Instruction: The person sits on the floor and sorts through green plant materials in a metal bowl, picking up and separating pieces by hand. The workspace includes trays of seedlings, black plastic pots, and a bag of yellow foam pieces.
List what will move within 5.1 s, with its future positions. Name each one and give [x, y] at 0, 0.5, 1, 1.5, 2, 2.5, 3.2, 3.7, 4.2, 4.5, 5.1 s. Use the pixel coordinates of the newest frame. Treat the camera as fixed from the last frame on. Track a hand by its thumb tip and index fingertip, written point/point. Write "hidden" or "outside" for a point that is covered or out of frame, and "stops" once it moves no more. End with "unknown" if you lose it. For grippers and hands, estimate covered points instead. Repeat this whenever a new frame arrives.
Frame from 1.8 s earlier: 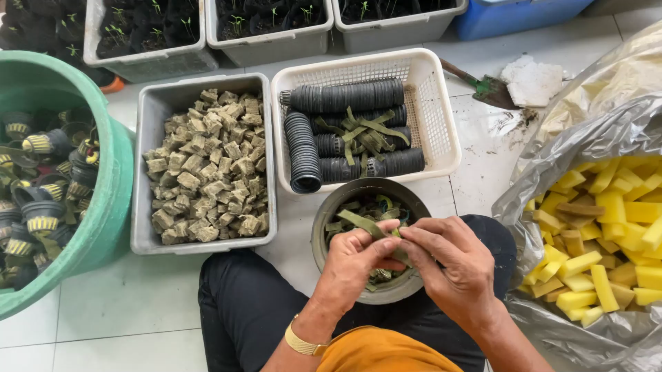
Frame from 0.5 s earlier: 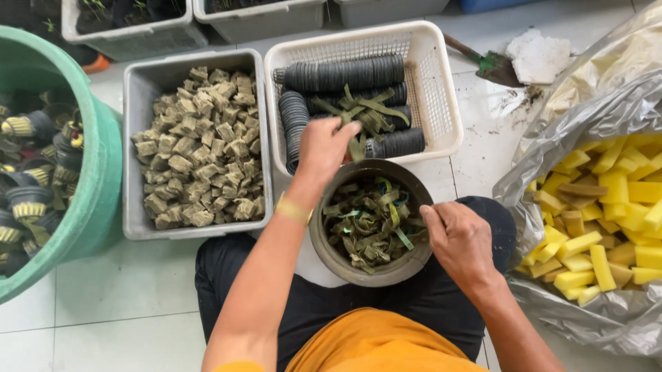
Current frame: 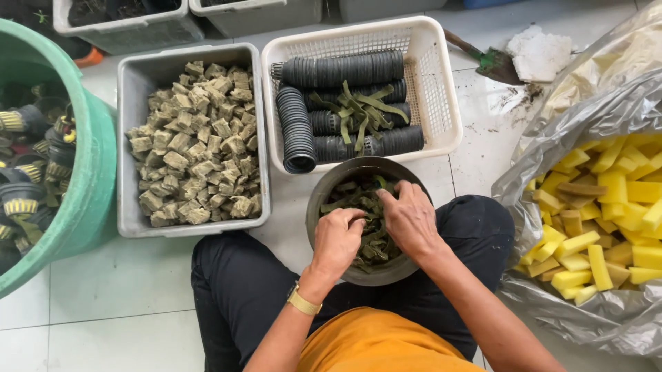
olive green fabric strip: hidden [397, 216] [387, 224] [394, 226] [379, 219] [373, 211] [392, 226] [380, 235] [399, 234] [381, 230] [397, 234]
left hand: [363, 218]/[363, 212] [388, 222]/[398, 230] [378, 220]/[380, 214] [387, 226]/[391, 221] [367, 212]/[371, 208] [352, 200]/[359, 195] [386, 231]/[391, 224] [373, 227]/[379, 219] [389, 231]/[393, 227] [370, 215]/[374, 214] [381, 219]/[387, 216]
right hand: [391, 202]/[382, 188] [398, 235]/[403, 216] [402, 238]/[401, 225] [404, 226]/[405, 207] [415, 226]/[413, 215] [406, 231]/[400, 230] [402, 222]/[399, 217] [431, 227]/[428, 234] [403, 229]/[401, 222] [426, 214]/[425, 204] [405, 229]/[397, 223]

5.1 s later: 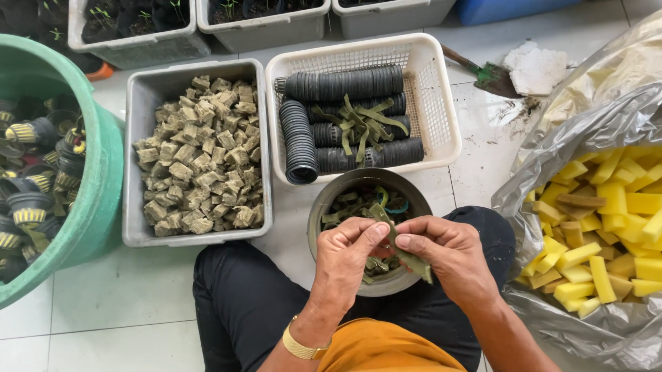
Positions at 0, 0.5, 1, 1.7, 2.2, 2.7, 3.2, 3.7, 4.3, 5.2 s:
olive green fabric strip: [398, 243] [390, 275] [381, 237] [370, 225] [368, 220] [358, 219] [350, 217] [365, 212] [355, 211] [379, 263]
left hand: [383, 227]/[389, 225] [390, 244]/[392, 235] [368, 222]/[373, 216] [362, 219]/[366, 214] [383, 230]/[388, 236] [364, 222]/[373, 227] [348, 219]/[358, 223] [380, 231]/[384, 235] [364, 228]/[370, 228] [377, 237]/[389, 230]
right hand: [406, 238]/[398, 232] [406, 225]/[408, 219] [391, 250]/[385, 230] [406, 224]/[404, 220] [397, 233]/[396, 228] [390, 230]/[391, 218] [419, 218]/[420, 216] [395, 232]/[395, 220] [388, 235]/[387, 219] [411, 235]/[404, 221]

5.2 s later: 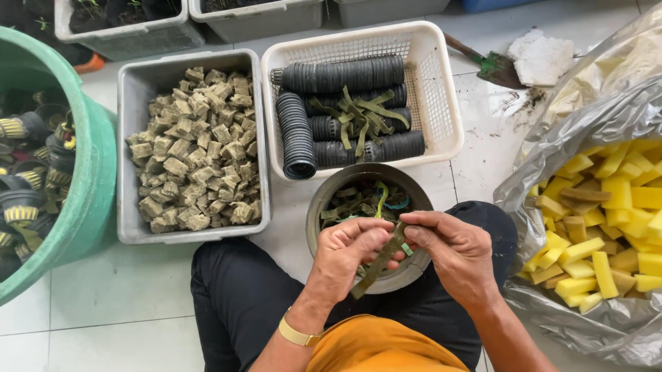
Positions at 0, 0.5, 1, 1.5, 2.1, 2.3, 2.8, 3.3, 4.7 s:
olive green fabric strip: [380, 260] [395, 251] [365, 272] [377, 255] [390, 254] [380, 276] [380, 266] [370, 273] [387, 245]
left hand: [378, 234]/[391, 226] [387, 252]/[394, 246] [386, 242]/[395, 236] [382, 240]/[387, 228] [395, 246]/[399, 233] [388, 255]/[393, 239] [389, 246]/[392, 240] [387, 247]/[392, 245] [379, 249]/[390, 232]
right hand: [413, 232]/[406, 217] [409, 237]/[408, 231] [394, 240]/[396, 232] [393, 242]/[398, 231] [395, 236]/[400, 234] [420, 214]/[423, 221] [405, 232]/[401, 229] [399, 229]/[398, 227] [398, 233]/[400, 227]

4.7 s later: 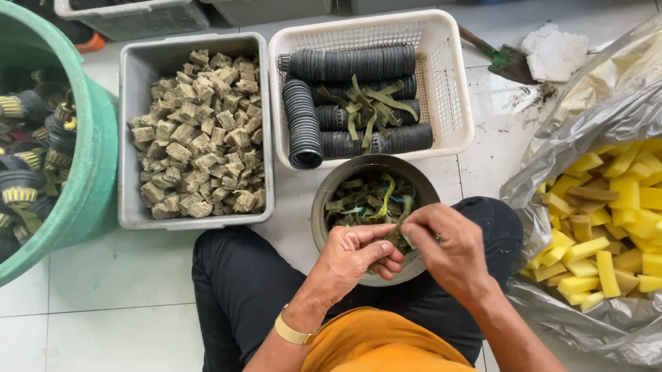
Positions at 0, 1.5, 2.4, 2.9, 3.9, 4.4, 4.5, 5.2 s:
olive green fabric strip: [394, 238] [381, 235] [369, 179] [362, 146] hidden hidden hidden hidden
olive green fabric strip: hidden hidden hidden [423, 219] [425, 236] [405, 233] [403, 229] [398, 264]
left hand: [385, 242]/[397, 225] [378, 245]/[386, 212] [380, 253]/[395, 208] [361, 162]/[362, 132] [415, 246]/[420, 235] [394, 242]/[403, 233] [390, 239]/[398, 228] [394, 242]/[397, 240]
right hand: [406, 226]/[409, 220] [428, 211]/[431, 213] [393, 233]/[394, 227] [429, 230]/[433, 234] [438, 237]/[437, 228] [472, 205]/[463, 200] [436, 223]/[428, 217] [410, 236]/[411, 229]

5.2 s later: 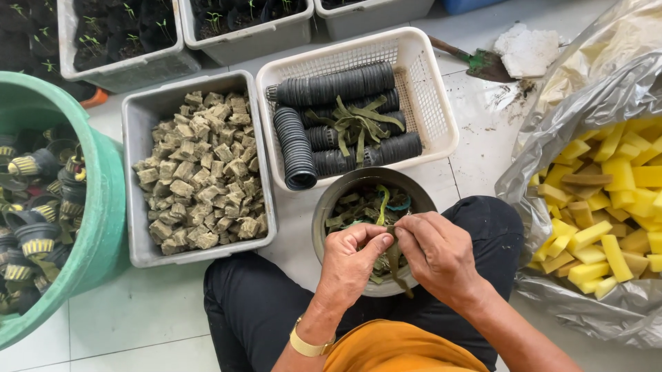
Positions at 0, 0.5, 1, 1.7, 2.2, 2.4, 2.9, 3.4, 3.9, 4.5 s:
olive green fabric strip: [394, 256] [382, 225] [381, 237] [387, 241] [386, 237] [390, 262] [394, 251] [396, 244] [388, 238] [396, 250]
left hand: [389, 237]/[392, 235] [376, 222]/[375, 215] [355, 217]/[357, 214] [393, 253]/[396, 237] [387, 253]/[391, 234] [393, 253]/[396, 237] [397, 253]/[398, 236] [392, 244]/[392, 240] [382, 240]/[385, 241] [388, 245]/[392, 232]
right hand: [401, 228]/[401, 222] [384, 233]/[383, 222] [406, 251]/[401, 246] [396, 238]/[396, 226] [398, 239]/[400, 228] [393, 245]/[395, 238] [401, 233]/[406, 232] [404, 239]/[398, 242] [407, 234]/[409, 232] [405, 233]/[407, 217]

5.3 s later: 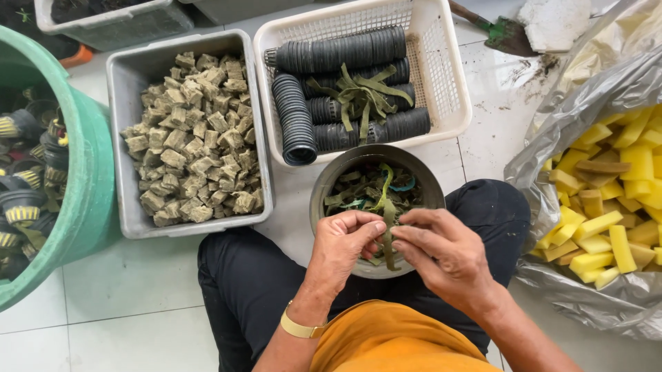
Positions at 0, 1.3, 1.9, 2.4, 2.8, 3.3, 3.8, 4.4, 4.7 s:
olive green fabric strip: [389, 234] [388, 255] [383, 253] [380, 255] [386, 199] [363, 207] [375, 210] [390, 232] [393, 239]
left hand: [380, 224]/[384, 222] [389, 244]/[394, 208] [386, 246]/[381, 197] [383, 254]/[381, 196] [348, 216]/[341, 183] [364, 211]/[372, 211] [382, 219]/[387, 224] [387, 240]/[394, 235] [388, 252]/[399, 237]
right hand: [400, 242]/[400, 227] [397, 241]/[398, 232] [394, 239]/[392, 225] [400, 236]/[396, 215] [419, 223]/[408, 216] [392, 258]/[391, 266] [392, 233]/[396, 231] [397, 232]/[398, 223] [415, 214]/[405, 212]

